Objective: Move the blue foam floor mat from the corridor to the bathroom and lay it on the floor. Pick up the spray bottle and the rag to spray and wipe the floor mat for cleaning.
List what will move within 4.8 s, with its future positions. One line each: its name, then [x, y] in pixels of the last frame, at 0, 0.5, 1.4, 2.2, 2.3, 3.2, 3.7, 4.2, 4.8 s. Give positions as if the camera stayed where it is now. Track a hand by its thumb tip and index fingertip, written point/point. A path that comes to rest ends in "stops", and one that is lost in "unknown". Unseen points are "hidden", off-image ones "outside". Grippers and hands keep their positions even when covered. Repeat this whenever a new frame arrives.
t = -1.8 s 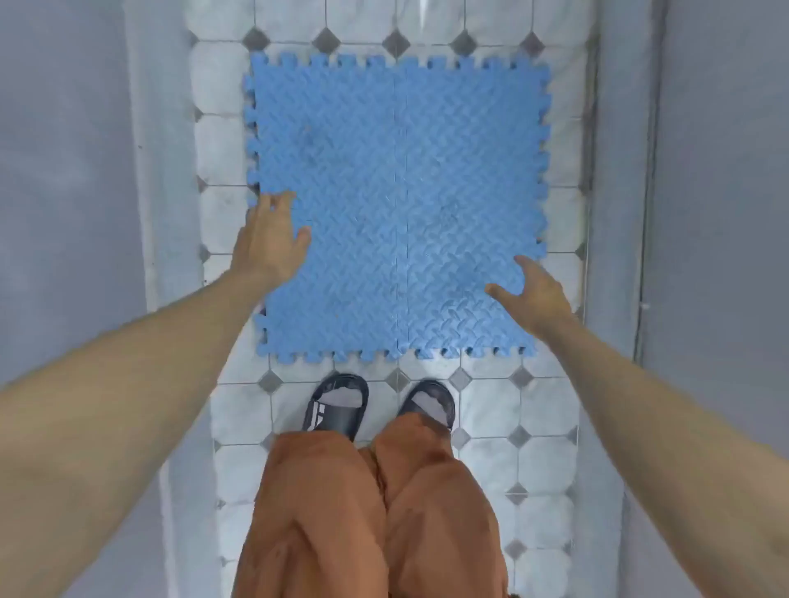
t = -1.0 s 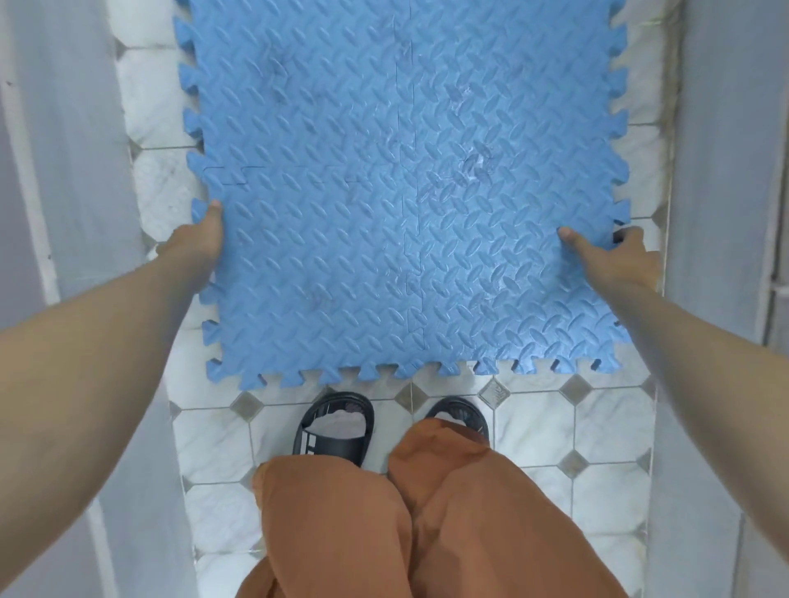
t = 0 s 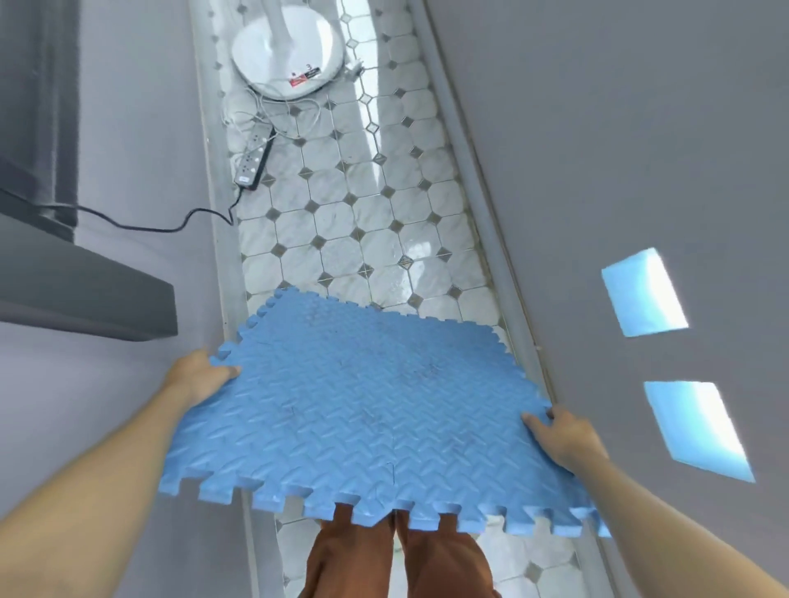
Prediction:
blue foam floor mat: [390, 395] [425, 485] outside outside outside outside outside outside outside
left hand: [238, 370]/[216, 372] [257, 387]/[230, 354] outside outside outside outside outside outside unknown
right hand: [526, 412]/[550, 413] outside outside outside outside outside outside outside unknown

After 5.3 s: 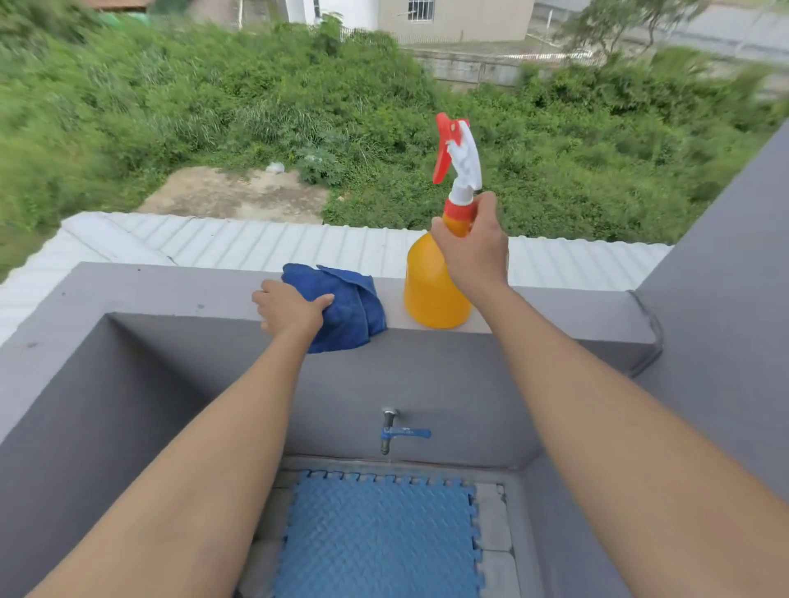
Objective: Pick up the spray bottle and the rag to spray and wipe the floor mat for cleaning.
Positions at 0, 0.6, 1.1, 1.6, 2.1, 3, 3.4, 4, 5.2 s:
dark blue rag: [340, 308] [328, 351] [256, 519] outside outside [293, 570] [283, 555] [317, 552] [337, 560]
orange spray bottle: [441, 261] [449, 267] [426, 568] outside outside outside outside outside outside
left hand: [331, 297]/[279, 294] [311, 347]/[306, 351] [239, 522]/[235, 515] outside outside [289, 559]/[287, 562] [278, 562]/[280, 551] [310, 565]/[315, 572] [357, 582]/[353, 557]
right hand: [438, 220]/[465, 219] [433, 220]/[445, 243] [386, 502]/[401, 461] outside outside outside outside outside outside

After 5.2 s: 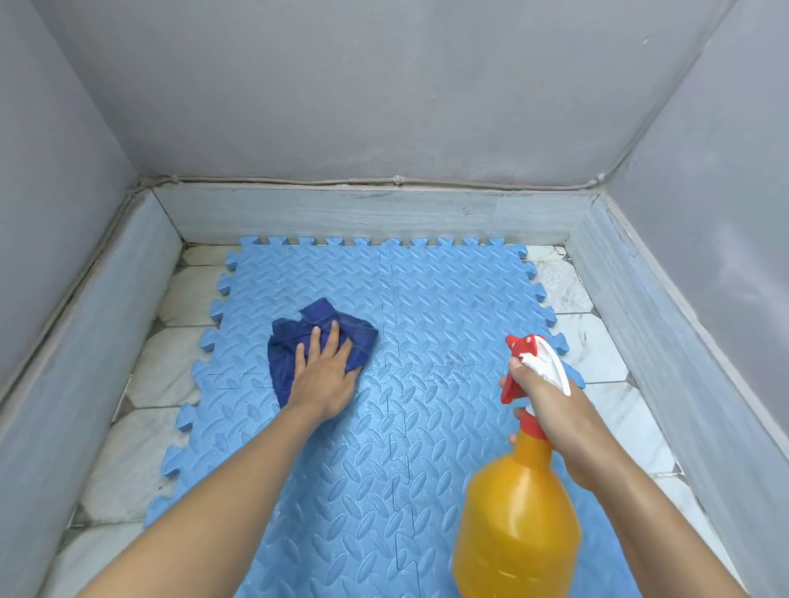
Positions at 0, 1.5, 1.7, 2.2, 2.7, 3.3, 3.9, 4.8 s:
dark blue rag: [318, 345] [258, 336] [232, 337] [276, 330] [356, 346] [379, 369] [292, 322] [267, 296]
orange spray bottle: [520, 508] outside outside outside outside outside outside outside
left hand: [358, 359]/[346, 332] [256, 332]/[257, 326] [231, 331]/[237, 321] [276, 326]/[291, 318] [353, 340]/[363, 336] [382, 363]/[390, 371] [284, 308]/[298, 300] [286, 299]/[255, 283]
right hand: [506, 359]/[502, 396] outside outside outside [608, 576]/outside outside outside [425, 373]/[436, 340]

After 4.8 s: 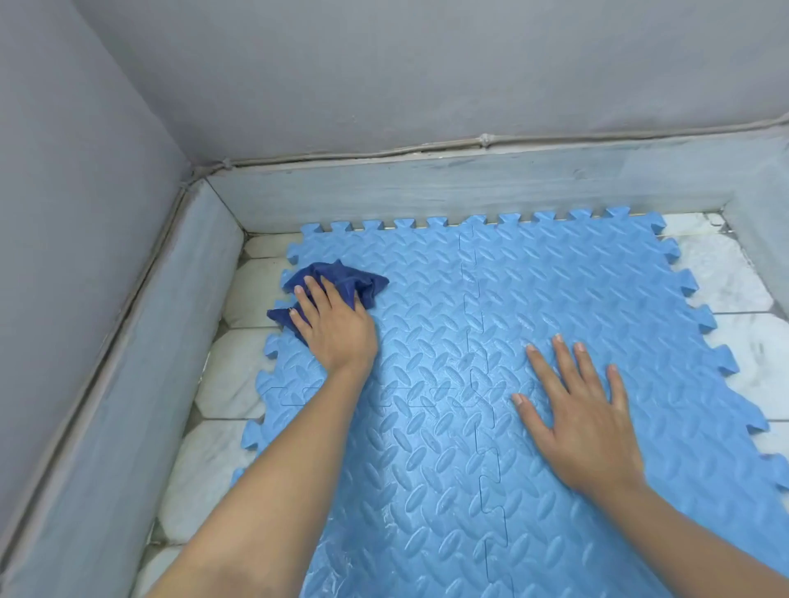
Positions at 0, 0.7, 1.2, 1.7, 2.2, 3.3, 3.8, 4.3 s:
dark blue rag: [330, 293] [333, 269] [391, 275] [497, 253] [451, 247] [457, 321] [594, 366] [516, 302]
left hand: [350, 297]/[317, 279] [358, 279]/[331, 260] [416, 294]/[393, 262] [543, 265]/[521, 238] [469, 267]/[456, 238] [498, 344]/[478, 313] [631, 421]/[616, 381] [551, 320]/[529, 296]
right hand: [524, 398]/[536, 351] [555, 381]/[592, 353] [574, 406]/[584, 349] [597, 422]/[615, 371] [598, 422]/[616, 370] [651, 415]/[676, 377] [699, 499]/[735, 468] [703, 499]/[738, 462]

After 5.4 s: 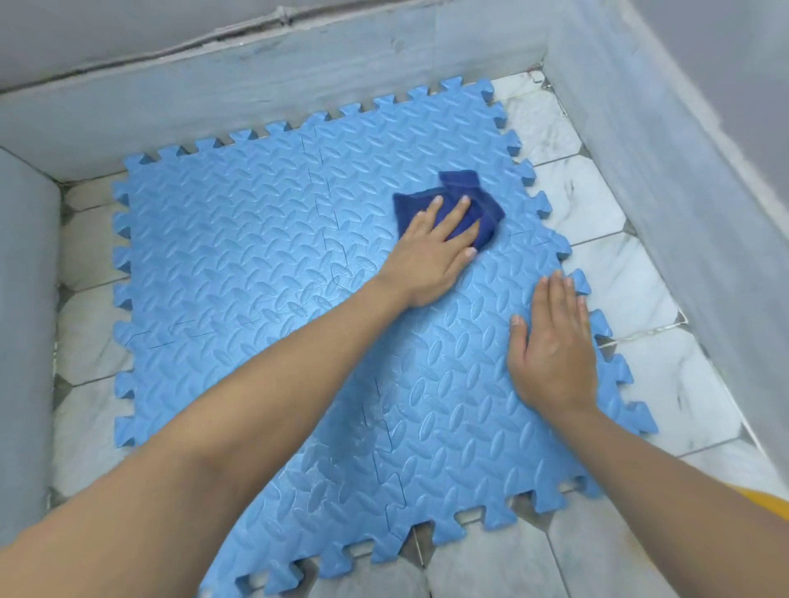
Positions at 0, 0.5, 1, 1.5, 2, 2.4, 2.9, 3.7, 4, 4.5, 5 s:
dark blue rag: [450, 212] [314, 355] [371, 407] [271, 351] [548, 378] [319, 311] [434, 291] [249, 191] [252, 260] [253, 306] [347, 331]
left hand: [471, 252]/[475, 224] [310, 429]/[316, 389] [342, 540]/[350, 486] [247, 435]/[251, 404] [521, 460]/[539, 423] [326, 383]/[324, 351] [421, 351]/[430, 315] [230, 212]/[219, 186] [235, 295]/[229, 267] [221, 379]/[207, 353] [338, 425]/[323, 373]
right hand: [524, 315]/[551, 281] [530, 315]/[549, 282] [528, 319]/[549, 282] [521, 331]/[540, 287] [538, 312]/[533, 279] [553, 309]/[535, 277] [546, 312]/[539, 278] [496, 315]/[508, 279] [496, 314]/[508, 277] [490, 323]/[505, 291] [447, 362]/[466, 311]

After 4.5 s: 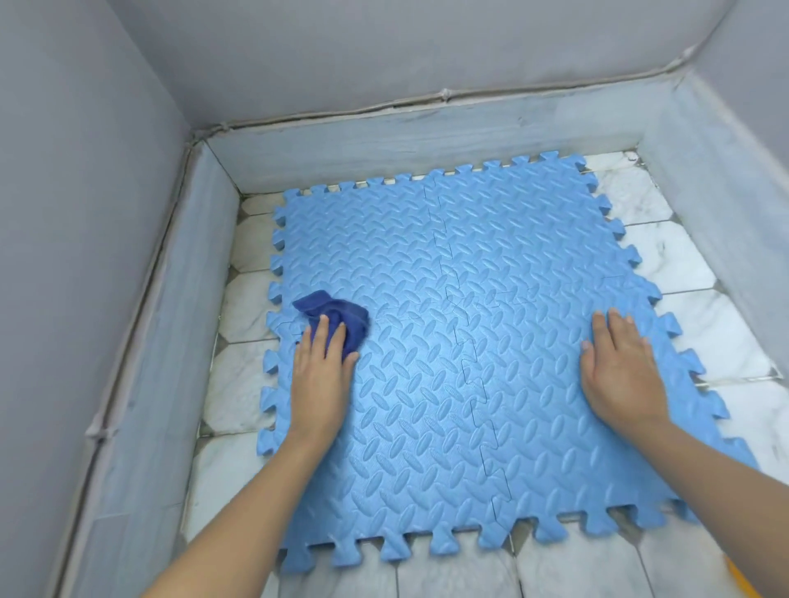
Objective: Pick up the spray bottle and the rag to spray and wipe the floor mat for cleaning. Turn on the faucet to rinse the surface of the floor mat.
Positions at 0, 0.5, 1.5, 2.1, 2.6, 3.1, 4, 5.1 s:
dark blue rag: [334, 321] [413, 361] stops
left hand: [350, 355]/[339, 333] [448, 408]/[435, 364] [388, 268]/[402, 239] [308, 10]/outside outside outside outside [317, 68]/[304, 46]
right hand: [588, 346]/[601, 322] [548, 372]/[565, 333] [531, 310]/[534, 264] outside outside outside outside outside

